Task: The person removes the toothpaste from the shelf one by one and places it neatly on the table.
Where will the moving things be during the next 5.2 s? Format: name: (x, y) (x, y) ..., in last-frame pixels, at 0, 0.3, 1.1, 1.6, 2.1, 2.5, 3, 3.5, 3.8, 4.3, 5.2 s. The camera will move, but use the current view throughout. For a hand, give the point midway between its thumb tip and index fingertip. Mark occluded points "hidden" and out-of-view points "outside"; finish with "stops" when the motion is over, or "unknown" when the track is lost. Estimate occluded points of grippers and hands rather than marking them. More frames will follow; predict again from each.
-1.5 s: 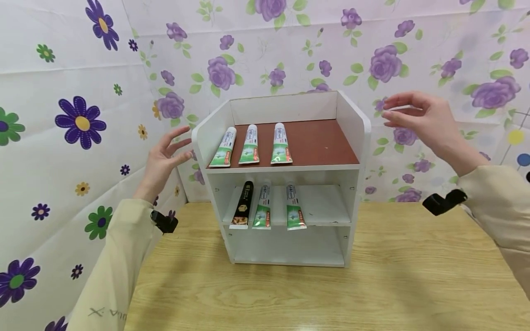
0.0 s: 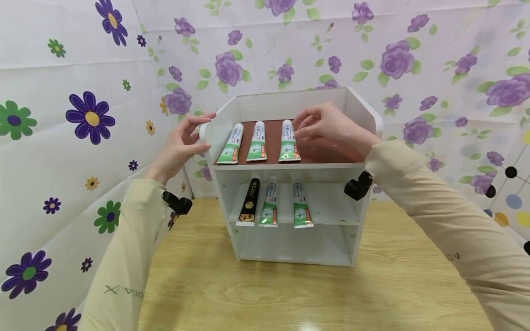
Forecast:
white and green toothpaste tube: (288, 142) (288, 142) (286, 142) (291, 139) (301, 116) (332, 93) (381, 84) (415, 125) (416, 155) (412, 188) (395, 223)
right hand: (293, 131) (285, 139) (278, 139) (284, 134) (294, 112) (324, 91) (377, 80) (409, 121) (410, 149) (406, 182) (385, 217)

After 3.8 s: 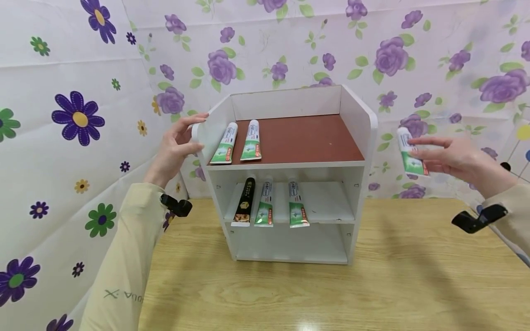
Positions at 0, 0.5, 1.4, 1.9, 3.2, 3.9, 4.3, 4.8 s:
white and green toothpaste tube: (411, 153) (407, 186) (389, 220) (394, 233) (387, 238) (383, 239) (378, 246) (378, 246)
right hand: (405, 147) (401, 180) (381, 215) (383, 227) (381, 236) (383, 237) (384, 233) (384, 200)

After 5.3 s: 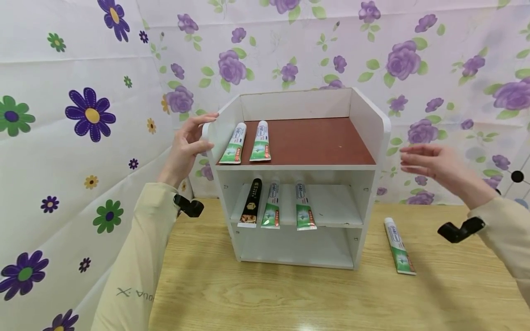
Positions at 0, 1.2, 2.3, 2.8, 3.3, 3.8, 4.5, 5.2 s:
white and green toothpaste tube: (262, 142) (262, 142) (262, 142) (261, 143) (261, 142) (260, 145) (267, 136) (295, 100)
right hand: (396, 156) (347, 84) (273, 131) (260, 137) (255, 139) (253, 142) (265, 135) (292, 100)

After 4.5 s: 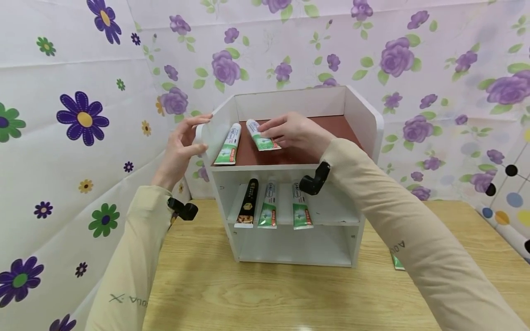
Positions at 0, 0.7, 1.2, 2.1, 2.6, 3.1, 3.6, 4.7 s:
white and green toothpaste tube: (261, 136) (288, 99) (332, 82) (395, 105) (404, 136) (408, 174) (416, 205) (418, 241)
right hand: (259, 135) (285, 99) (330, 82) (393, 104) (401, 134) (403, 172) (409, 203) (408, 240)

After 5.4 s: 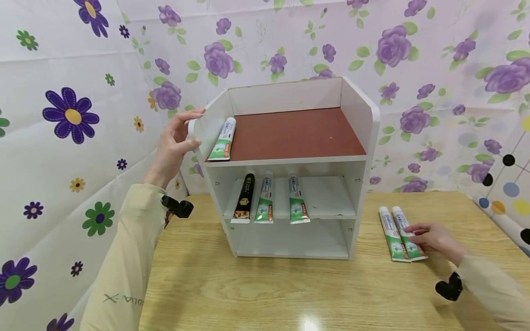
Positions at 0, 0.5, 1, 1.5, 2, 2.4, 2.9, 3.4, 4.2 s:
right hand: (400, 234) (401, 235) (403, 232) (394, 204) (377, 198) (365, 192) (339, 188) (311, 151) (257, 122)

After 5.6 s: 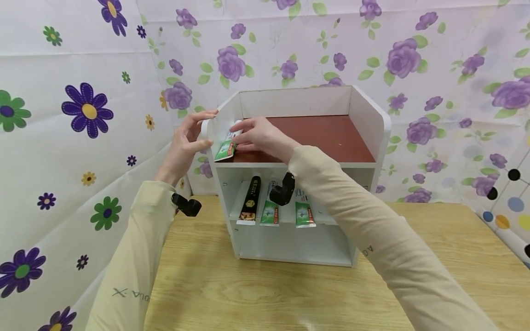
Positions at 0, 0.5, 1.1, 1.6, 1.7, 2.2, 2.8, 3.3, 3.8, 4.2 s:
white and green toothpaste tube: (229, 143) (228, 141) (241, 134) (275, 110) (280, 106) (321, 92) (382, 81) (418, 113) (429, 162) (428, 195)
right hand: (230, 136) (225, 139) (240, 133) (274, 112) (279, 109) (318, 91) (383, 84) (416, 115) (423, 162) (423, 195)

